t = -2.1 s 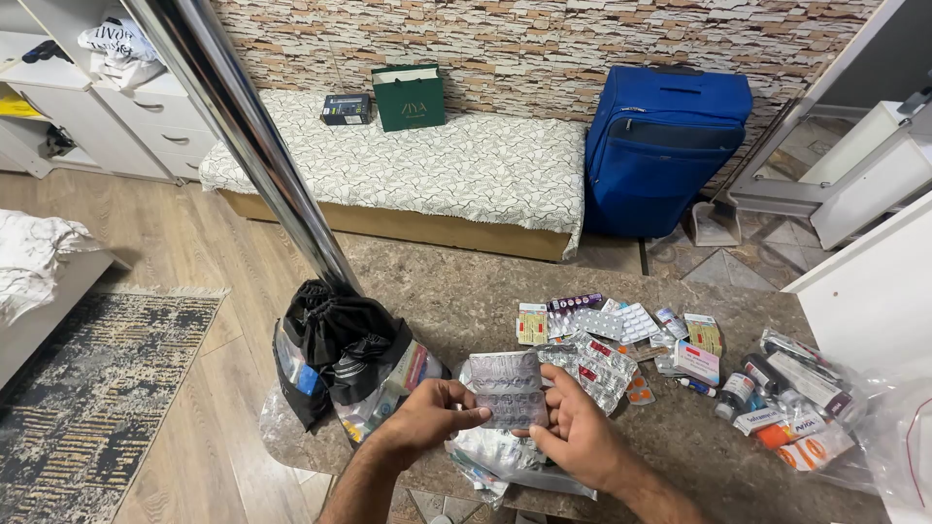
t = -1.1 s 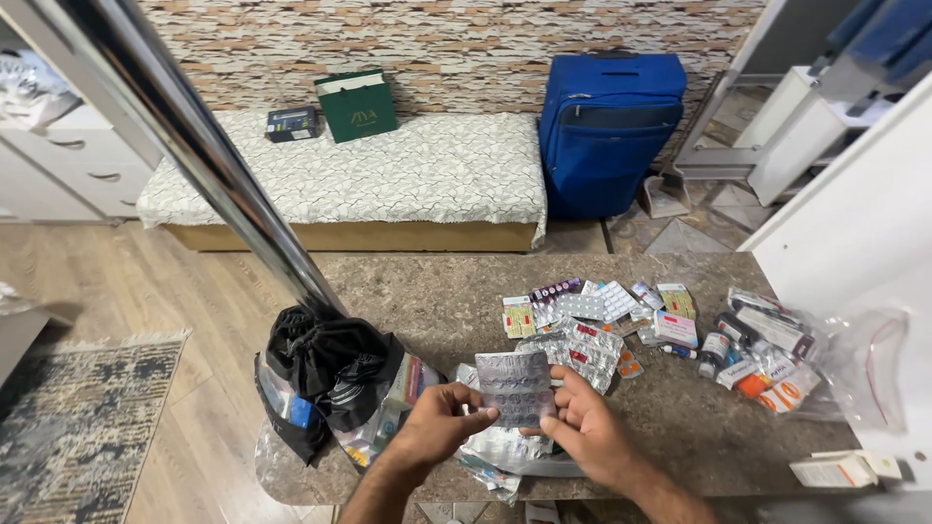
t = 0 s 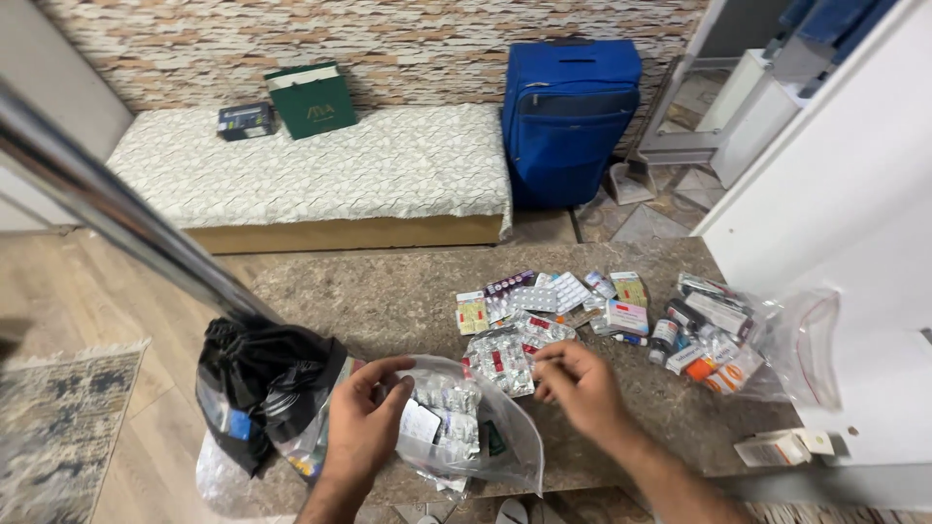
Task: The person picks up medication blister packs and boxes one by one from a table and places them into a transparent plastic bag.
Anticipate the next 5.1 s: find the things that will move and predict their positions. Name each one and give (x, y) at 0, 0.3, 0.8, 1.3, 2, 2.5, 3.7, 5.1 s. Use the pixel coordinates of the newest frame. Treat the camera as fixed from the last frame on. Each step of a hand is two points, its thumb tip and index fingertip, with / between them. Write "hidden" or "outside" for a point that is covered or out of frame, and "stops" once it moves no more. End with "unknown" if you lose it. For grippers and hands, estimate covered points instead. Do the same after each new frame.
transparent plastic zip bag: (463, 426) (460, 424) (463, 416) (464, 410) (465, 404) (460, 414) (444, 443) (426, 475)
large silver blister pack with red label: (499, 362) (499, 362) (477, 341) (473, 340) (501, 303) (471, 308) (427, 402) (418, 424)
left hand: (411, 385)/(413, 365) (406, 388)/(409, 371) (408, 387)/(410, 370) (410, 387)/(415, 370) (421, 364)/(425, 353) (443, 361)/(443, 348) (412, 384)/(417, 366) (421, 442)/(417, 437)
right hand: (542, 371)/(536, 363) (548, 359)/(547, 344) (504, 367)/(507, 322) (491, 373)/(514, 317) (544, 317)/(559, 303) (522, 321)/(529, 302) (513, 350)/(467, 351) (456, 386)/(455, 363)

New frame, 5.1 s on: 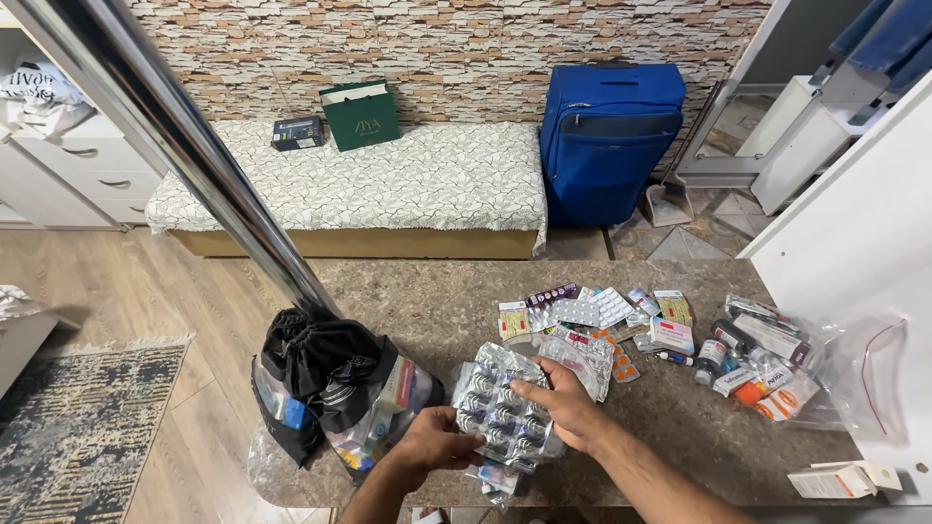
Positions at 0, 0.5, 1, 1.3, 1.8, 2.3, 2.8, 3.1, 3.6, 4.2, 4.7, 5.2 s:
transparent plastic zip bag: (502, 466) (502, 466) (502, 466) (503, 429) (513, 428) (516, 422) (533, 416) (527, 417) (498, 411) (492, 388) (492, 381) (508, 389)
large silver blister pack with red label: (505, 406) (506, 407) (513, 397) (540, 386) (569, 368) (522, 404) hidden hidden hidden hidden hidden hidden
large silver blister pack with red label: (580, 361) (580, 361) (580, 361) (580, 361) (580, 361) (580, 361) (580, 361) (580, 361) (580, 361) (578, 351) (576, 349) (598, 311)
left hand: (481, 439)/(476, 434) (486, 428)/(479, 435) (449, 368)/(482, 395) (521, 385)/(504, 384) (507, 349)/(494, 377) (503, 335)/(486, 370) (513, 334)/(497, 371) (493, 330)/(487, 376) (455, 343)/(447, 385) (437, 334)/(433, 378) (440, 327)/(440, 363) (469, 332)/(457, 332)
right hand: (516, 386)/(512, 365) (516, 385)/(510, 365) (532, 368)/(528, 358) (550, 370)/(538, 378) (593, 377)/(592, 358) (550, 421)/(541, 399) (513, 425)/(495, 422) (477, 447)/(464, 399) (556, 327)/(550, 334) (542, 389)/(543, 356) (551, 384)/(566, 353) (602, 325)/(608, 325)

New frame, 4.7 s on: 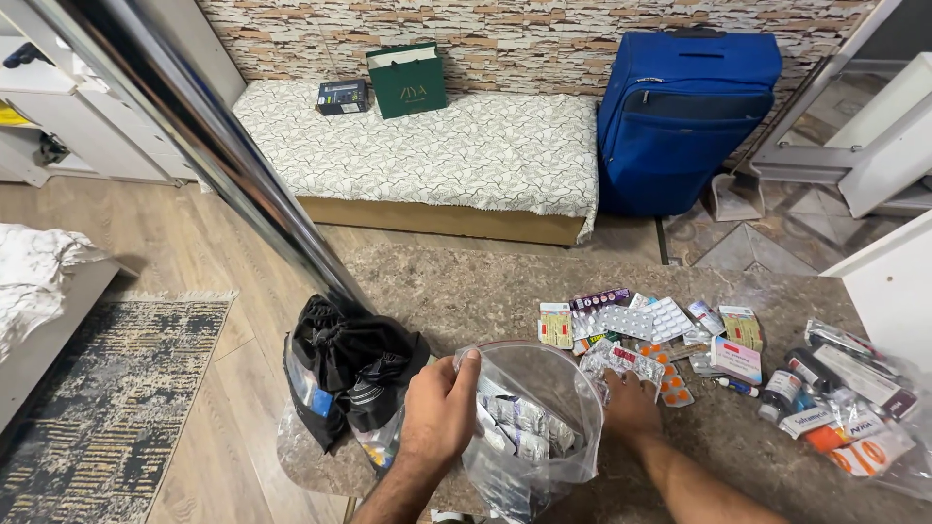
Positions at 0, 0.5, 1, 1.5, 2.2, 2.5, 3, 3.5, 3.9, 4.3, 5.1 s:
transparent plastic zip bag: (529, 429) (545, 436) (546, 456) (533, 484) (522, 491) (513, 514) (513, 514) (524, 478) (556, 484) (557, 465) (505, 440)
large silver blister pack with red label: (623, 367) (659, 330) (635, 348) (544, 433) (541, 476) (537, 478) (533, 471) (560, 447) (555, 462) hidden hidden
left hand: (474, 351)/(470, 389) (506, 358)/(492, 352) (540, 372)/(560, 367) (504, 401)/(510, 401) (470, 386)/(499, 416) (487, 424)/(492, 425) (487, 420)/(482, 430) (491, 411)/(496, 373) (529, 429)/(542, 377) (518, 415)/(528, 367) (425, 383)/(441, 363)
right hand: (590, 402)/(610, 369) (659, 346)/(666, 346) (625, 367)/(612, 346) (605, 405)/(608, 362) (583, 429)/(591, 424) (576, 401)/(556, 379) (561, 434)/(551, 409) (592, 425)/(592, 396) (535, 437)/(533, 420) (513, 451)/(508, 455) (577, 362)/(581, 348)

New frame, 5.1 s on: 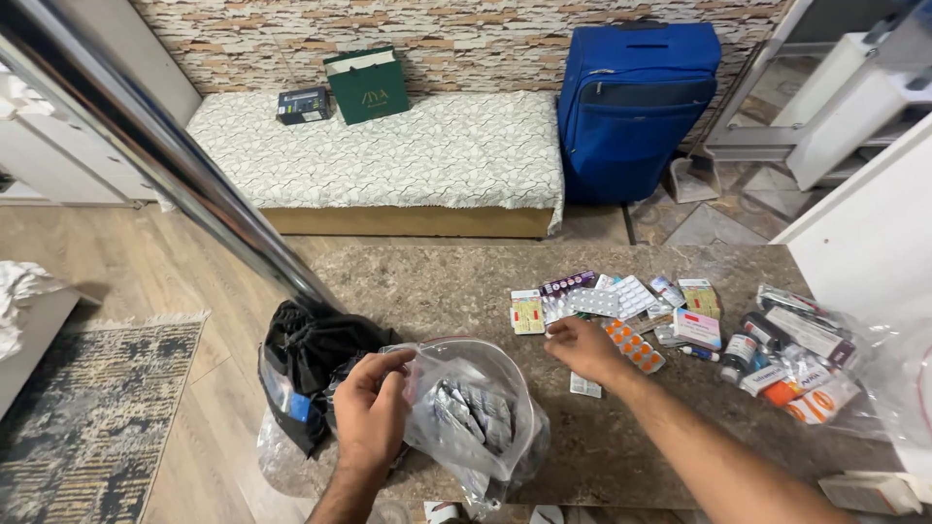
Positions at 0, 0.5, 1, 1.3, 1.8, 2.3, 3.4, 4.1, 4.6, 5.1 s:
transparent plastic zip bag: (478, 419) (471, 408) (477, 396) (486, 392) (497, 399) (504, 426) (503, 464) (494, 466) stops
orange and white sachet: (596, 360) (596, 360) (600, 337) (586, 349) (607, 335) (539, 352) (510, 439) (499, 433) (495, 435) (498, 441)
left hand: (398, 374)/(412, 354) (395, 383)/(414, 360) (408, 372)/(427, 350) (420, 362)/(438, 345) (445, 351)/(460, 337) (448, 343)/(469, 372) (484, 423)/(464, 425) (478, 450)/(472, 437) (474, 453)/(471, 439) (471, 442)/(466, 428)
right hand: (547, 346)/(551, 333) (518, 394)/(524, 355) (564, 381)/(567, 340) (581, 390)/(570, 357) (605, 347)/(604, 332) (558, 370)/(544, 356) (513, 427)/(511, 390) (504, 405)/(498, 391) (510, 399)/(498, 390) (515, 418)/(504, 398)

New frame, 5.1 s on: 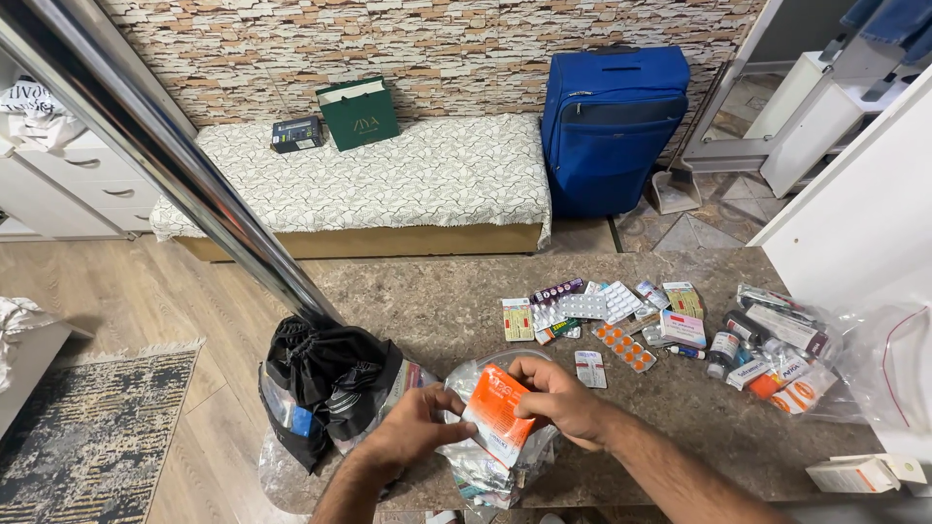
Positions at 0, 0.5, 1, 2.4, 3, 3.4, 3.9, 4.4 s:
transparent plastic zip bag: (495, 458) (495, 458) (495, 458) (495, 458) (495, 458) (495, 458) (495, 432) (506, 438)
orange and white sachet: (499, 413) (502, 431) (501, 425) (495, 420) (494, 421) (494, 422) (513, 434) (512, 407)
left hand: (475, 433)/(469, 423) (471, 417)/(466, 417) (472, 413)/(467, 418) (470, 406)/(466, 411) (469, 406)/(467, 411) (470, 407)/(467, 413) (472, 388)/(484, 364) (465, 422)/(487, 362)
right hand: (516, 409)/(504, 392) (511, 413)/(491, 411) (514, 403)/(494, 405) (518, 418)/(485, 402) (523, 421)/(481, 401) (525, 422)/(485, 402) (544, 451)/(516, 411) (514, 423)/(503, 385)

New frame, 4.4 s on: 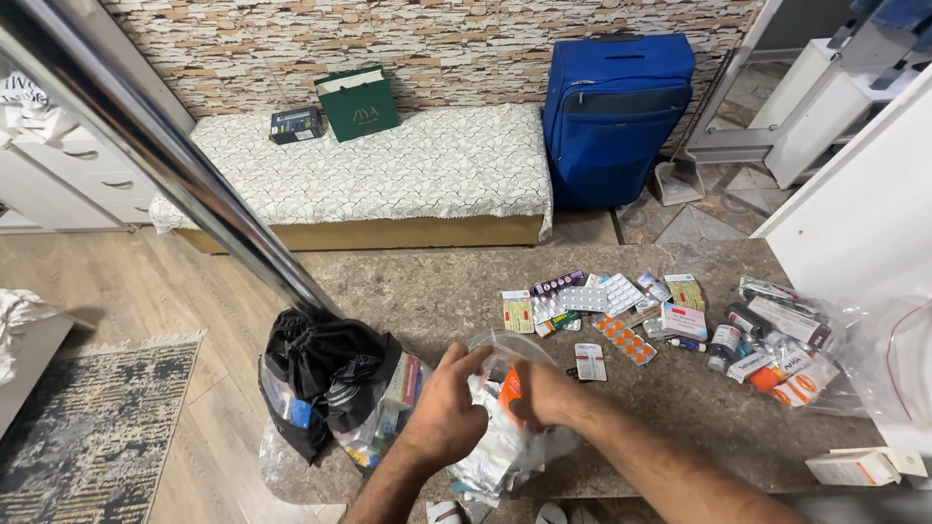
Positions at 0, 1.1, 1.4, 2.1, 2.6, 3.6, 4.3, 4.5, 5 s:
transparent plastic zip bag: (505, 426) (511, 399) (508, 390) (510, 385) (517, 392) (508, 405) (499, 410) stops
orange and white sachet: (511, 396) (472, 445) (471, 439) (475, 430) (479, 427) (470, 437) (473, 451) stops
small white blister pack with red stripe: (590, 361) (590, 361) (590, 361) (599, 343) (551, 291) (506, 399) (500, 413) stops
left hand: (465, 411)/(486, 352) (456, 392)/(473, 333) (457, 388)/(473, 331) (469, 378)/(474, 327) (489, 329)/(486, 330) (490, 389)/(479, 383) (488, 402)/(463, 394) (481, 391)/(468, 403) (480, 385)/(470, 398)
right hand: (513, 412)/(502, 375) (547, 375)/(551, 340) (550, 390)/(540, 366) (590, 361)/(594, 356) (546, 341)/(532, 327) (511, 414)/(501, 399) (510, 448)/(495, 407) stops

